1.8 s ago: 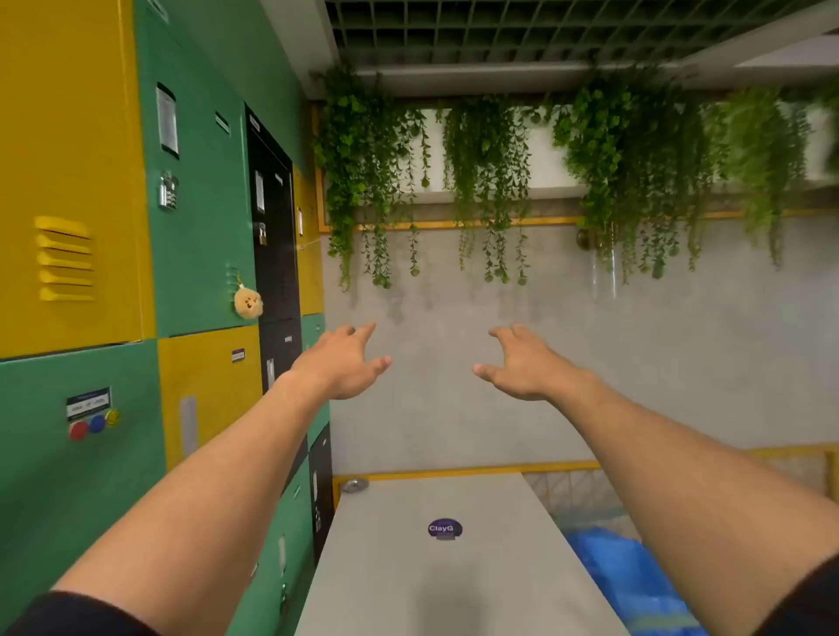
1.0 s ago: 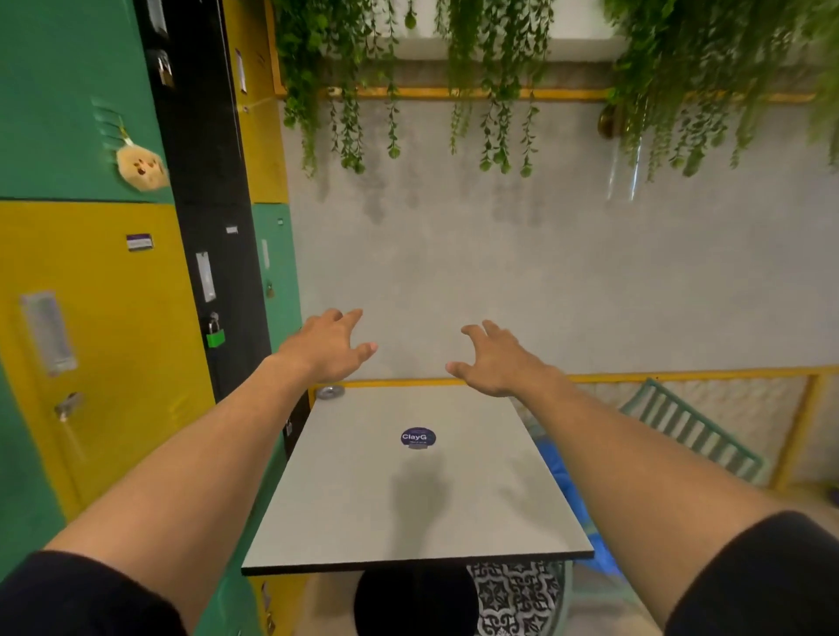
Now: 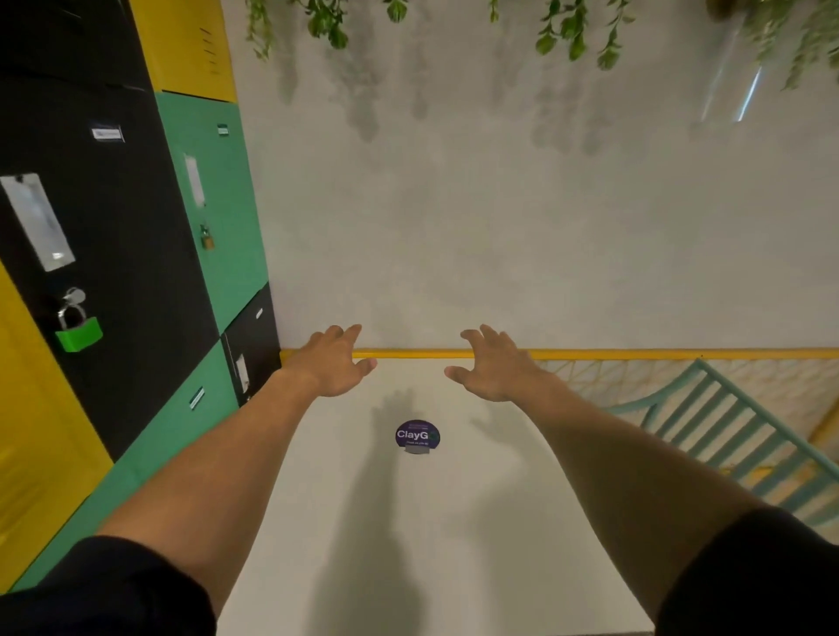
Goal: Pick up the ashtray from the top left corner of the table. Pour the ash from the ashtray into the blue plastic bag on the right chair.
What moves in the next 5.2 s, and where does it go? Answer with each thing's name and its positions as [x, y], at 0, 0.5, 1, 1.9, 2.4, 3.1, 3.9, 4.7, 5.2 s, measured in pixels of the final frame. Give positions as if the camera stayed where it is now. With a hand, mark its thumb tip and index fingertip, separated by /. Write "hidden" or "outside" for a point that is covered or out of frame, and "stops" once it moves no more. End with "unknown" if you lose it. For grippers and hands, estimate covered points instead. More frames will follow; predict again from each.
round metal ashtray: [307, 364] [307, 364] [307, 364] [307, 364] [307, 364] [320, 367] [346, 353] [392, 330] [459, 342]
left hand: [373, 358]/[354, 324] [370, 338]/[354, 314] [358, 357]/[339, 341] [311, 375]/[302, 372] [298, 371]/[285, 369] [310, 369]/[313, 361] [335, 358]/[335, 346] [377, 333]/[386, 324] [442, 341]/[451, 332]
right hand: [446, 366]/[463, 331] [425, 346]/[440, 320] [402, 362]/[409, 339] [346, 385]/[353, 367] [344, 403]/[348, 375] [343, 404]/[346, 375] [363, 355]/[362, 355] [412, 338]/[411, 336] [481, 351]/[477, 349]

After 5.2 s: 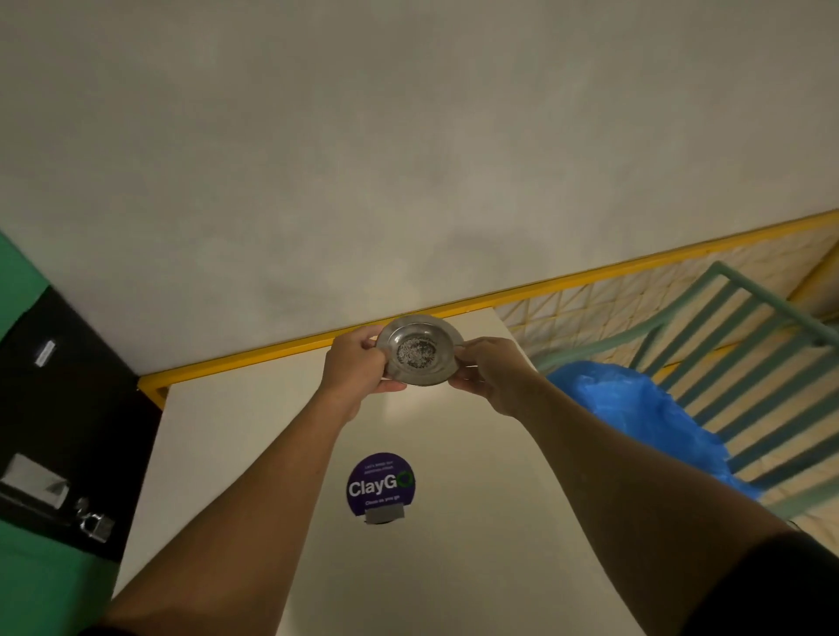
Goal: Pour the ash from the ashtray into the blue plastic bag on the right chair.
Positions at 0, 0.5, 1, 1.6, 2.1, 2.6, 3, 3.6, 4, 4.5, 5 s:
round metal ashtray: [419, 350] [570, 356] [660, 383] [681, 404] [668, 417] [668, 415] [686, 397] [679, 398] [682, 391] stops
left hand: [389, 357]/[401, 334] [538, 356]/[541, 334] [624, 378]/[619, 355] [640, 393]/[637, 376] [598, 410]/[600, 406] [599, 416]/[595, 412] stops
right hand: [460, 356]/[453, 355] [611, 367]/[600, 366] [695, 399]/[682, 396] [712, 423]/[706, 419] [695, 436]/[690, 432] [695, 432]/[694, 430] [709, 407]/[709, 405] [701, 408]/[692, 407] [702, 399]/[696, 398] stops

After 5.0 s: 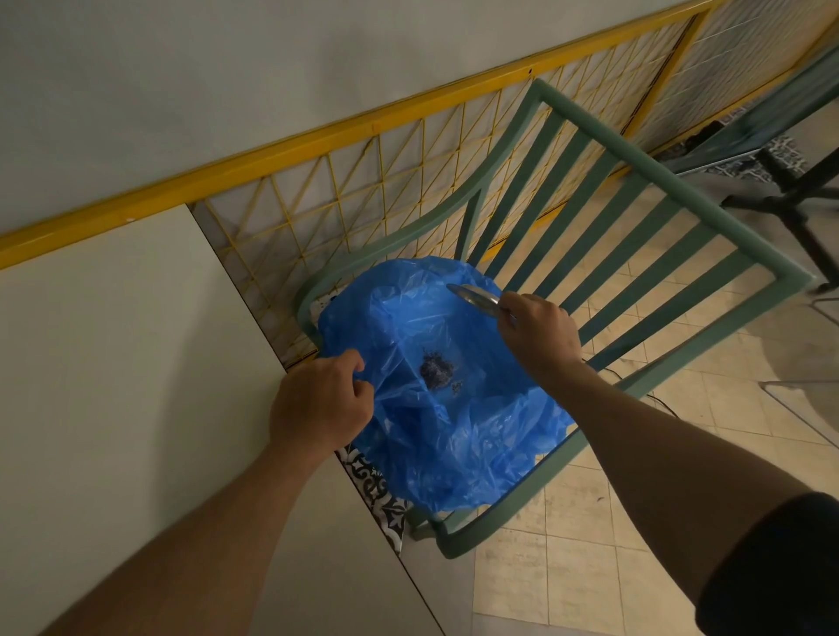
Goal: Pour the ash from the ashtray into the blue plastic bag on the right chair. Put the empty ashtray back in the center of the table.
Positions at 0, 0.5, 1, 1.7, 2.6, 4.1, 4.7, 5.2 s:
round metal ashtray: [476, 299] [477, 300] [476, 300] [475, 297] [500, 307] [372, 393] outside outside
left hand: [358, 377]/[358, 364] [358, 377]/[359, 366] [357, 377]/[358, 366] [357, 377]/[357, 365] [356, 378]/[358, 365] [281, 401]/[292, 405] outside outside
right hand: [507, 304]/[505, 312] [507, 305]/[507, 312] [505, 308]/[504, 316] [505, 305]/[505, 315] [529, 321]/[520, 322] [425, 412]/[417, 414] outside outside

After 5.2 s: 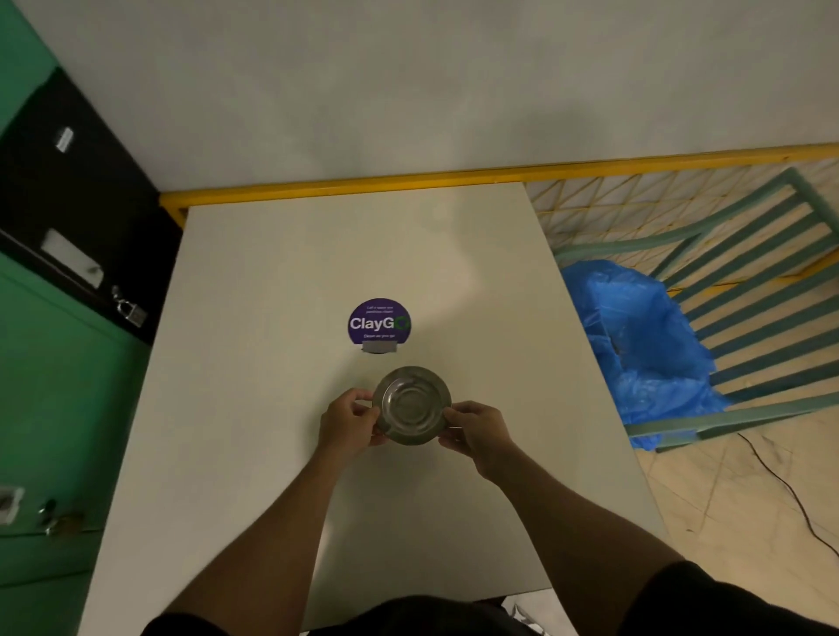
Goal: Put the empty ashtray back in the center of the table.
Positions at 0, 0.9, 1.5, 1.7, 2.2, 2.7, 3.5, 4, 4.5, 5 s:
round metal ashtray: [412, 405] [381, 437] [387, 439] [386, 439] [385, 438] [384, 437] [384, 429] [381, 380] [380, 330] [379, 321]
left hand: [376, 413]/[376, 400] [348, 459]/[343, 453] [355, 420]/[349, 419] [356, 426]/[352, 417] [347, 446]/[351, 429] [353, 454]/[347, 442] [354, 450]/[351, 439] [354, 398]/[352, 388] [355, 347]/[351, 339] [340, 325]/[340, 319]
right hand: [445, 415]/[441, 416] [413, 435]/[413, 435] [412, 403]/[421, 403] [418, 430]/[423, 429] [414, 420]/[410, 417] [420, 431]/[421, 428] [416, 446]/[422, 443] [409, 397]/[413, 389] [410, 343]/[409, 336] [412, 319]/[417, 319]

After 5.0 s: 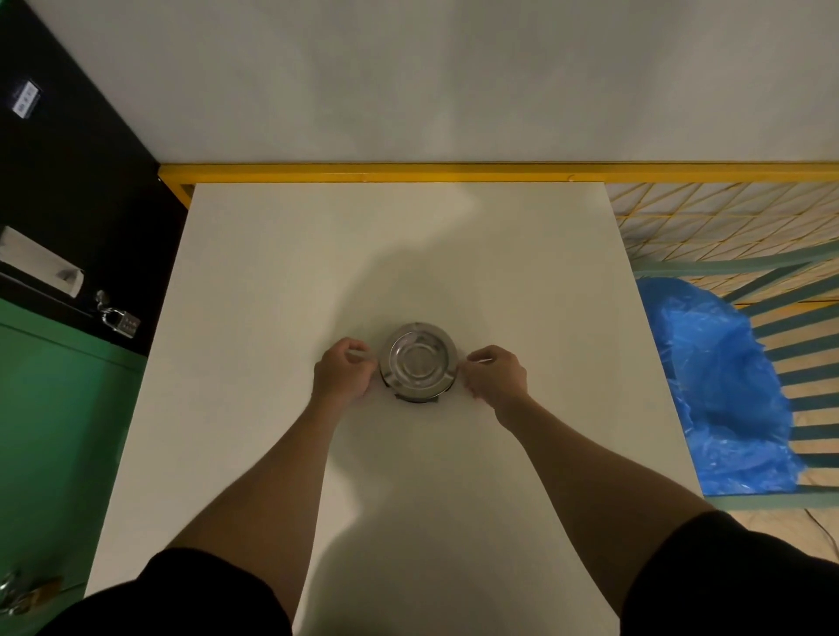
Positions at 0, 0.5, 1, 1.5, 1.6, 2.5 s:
left hand: [371, 365]/[371, 354] [382, 362]/[382, 349] [382, 365]/[383, 352] [383, 365]/[383, 351] [383, 365]/[383, 351] [373, 398]/[371, 363]
right hand: [461, 365]/[466, 363] [460, 359]/[457, 355] [460, 361]/[458, 357] [460, 361]/[457, 357] [460, 361]/[457, 357] [459, 402]/[461, 358]

